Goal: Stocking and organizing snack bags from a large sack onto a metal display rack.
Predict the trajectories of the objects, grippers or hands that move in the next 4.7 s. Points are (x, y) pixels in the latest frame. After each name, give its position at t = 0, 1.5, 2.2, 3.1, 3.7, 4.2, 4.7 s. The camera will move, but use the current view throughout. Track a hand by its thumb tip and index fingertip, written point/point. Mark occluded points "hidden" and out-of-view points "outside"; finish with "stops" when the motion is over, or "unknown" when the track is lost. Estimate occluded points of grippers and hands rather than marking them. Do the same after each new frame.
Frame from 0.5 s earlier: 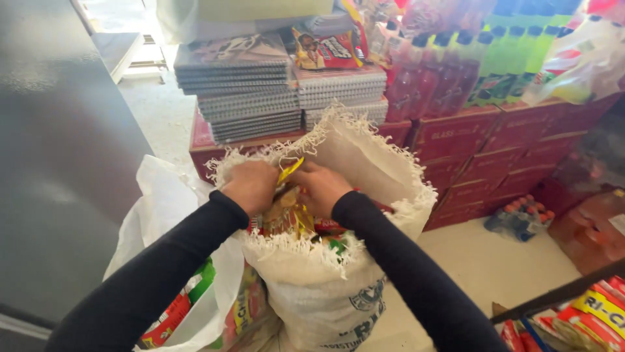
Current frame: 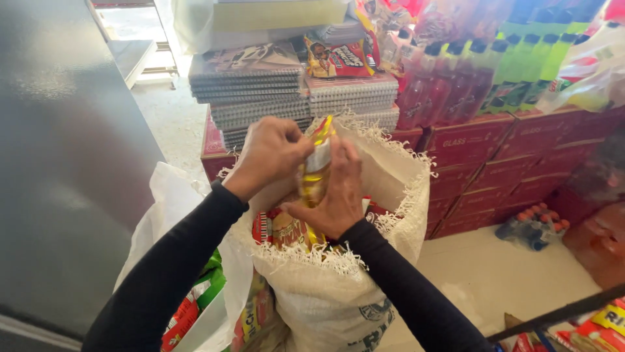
yellow striped Oishi Crispy Patata snack bag: (315, 176) outside outside outside outside outside outside
left hand: (311, 142)/(300, 147) outside outside outside outside outside outside
right hand: (287, 205)/(333, 139) outside outside outside outside outside outside

